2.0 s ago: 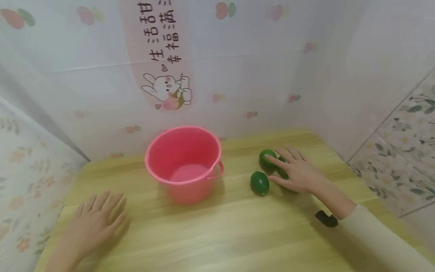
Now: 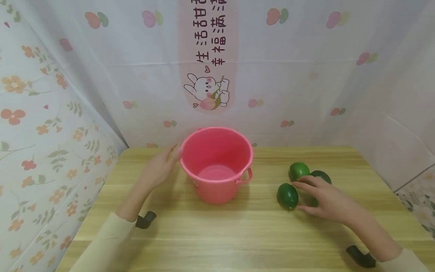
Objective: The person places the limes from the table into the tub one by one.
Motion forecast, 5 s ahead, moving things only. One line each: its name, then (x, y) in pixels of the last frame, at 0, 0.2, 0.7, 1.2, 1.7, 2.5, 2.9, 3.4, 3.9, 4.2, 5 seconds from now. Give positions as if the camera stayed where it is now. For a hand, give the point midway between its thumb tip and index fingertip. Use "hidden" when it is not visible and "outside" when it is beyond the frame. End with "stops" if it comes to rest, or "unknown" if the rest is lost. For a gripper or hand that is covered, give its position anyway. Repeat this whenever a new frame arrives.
dark green lime: (287, 196) (287, 196) (288, 196) (288, 195) (287, 195) (290, 184) (290, 180) (288, 175) (286, 170) (284, 165) (274, 153)
right hand: (298, 198) (296, 198) (289, 198) (289, 198) (288, 197) (291, 185) (291, 181) (290, 177) (288, 172) (286, 167) (277, 155)

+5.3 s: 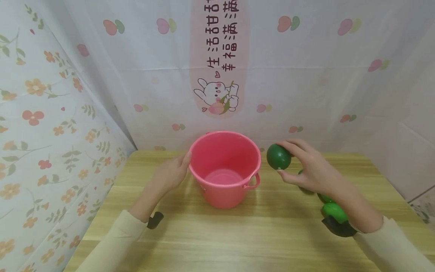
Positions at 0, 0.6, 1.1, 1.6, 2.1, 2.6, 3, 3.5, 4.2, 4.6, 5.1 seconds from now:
dark green lime: (279, 156) (264, 154) (255, 154) (248, 155) (242, 154) (233, 164) (218, 181) stops
right hand: (281, 159) (266, 158) (256, 158) (248, 158) (242, 159) (235, 160) (241, 157) (250, 155) (276, 152) (286, 155) (293, 160)

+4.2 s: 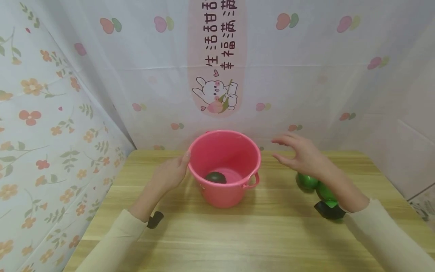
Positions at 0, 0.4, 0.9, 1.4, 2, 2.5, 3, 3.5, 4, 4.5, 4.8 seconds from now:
bright green lime: (307, 180) (307, 180) (307, 180) (307, 180) (307, 180) (306, 178) (305, 177) (304, 176) (303, 174) (300, 172) (299, 171)
right hand: (275, 151) (285, 153) (293, 158) (296, 167) (299, 178) (302, 181) (304, 179) (302, 179) (300, 176) (297, 174) (294, 173)

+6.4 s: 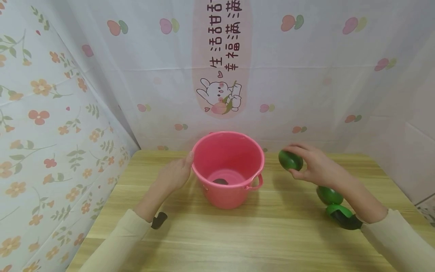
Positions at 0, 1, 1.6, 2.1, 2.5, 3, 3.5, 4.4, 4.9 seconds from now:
bright green lime: (291, 159) (286, 154) (279, 149) (273, 148) (267, 147) (261, 147) (254, 148) (236, 175) (236, 175)
right hand: (290, 162) (286, 155) (281, 151) (274, 151) (269, 149) (263, 150) (255, 151) (242, 156) (249, 155)

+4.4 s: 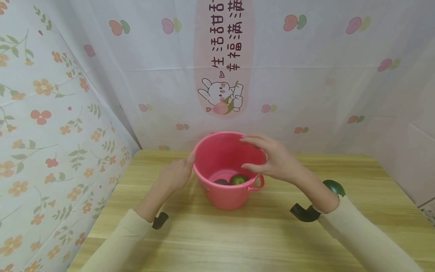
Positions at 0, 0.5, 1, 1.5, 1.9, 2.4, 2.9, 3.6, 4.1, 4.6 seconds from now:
right hand: (244, 156) (250, 156) (259, 157) (265, 157) (275, 157) (289, 159) (300, 162) (307, 165) (311, 168) (317, 170)

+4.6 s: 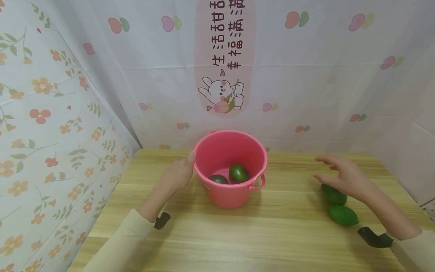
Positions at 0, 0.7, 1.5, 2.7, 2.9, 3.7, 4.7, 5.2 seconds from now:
large dark green lime: (334, 192) (334, 192) (333, 191) (331, 186) (329, 186) (319, 179) (310, 172) (304, 169)
right hand: (319, 169) (328, 174) (326, 186) (323, 182) (321, 180) (312, 173) (303, 166) (298, 163)

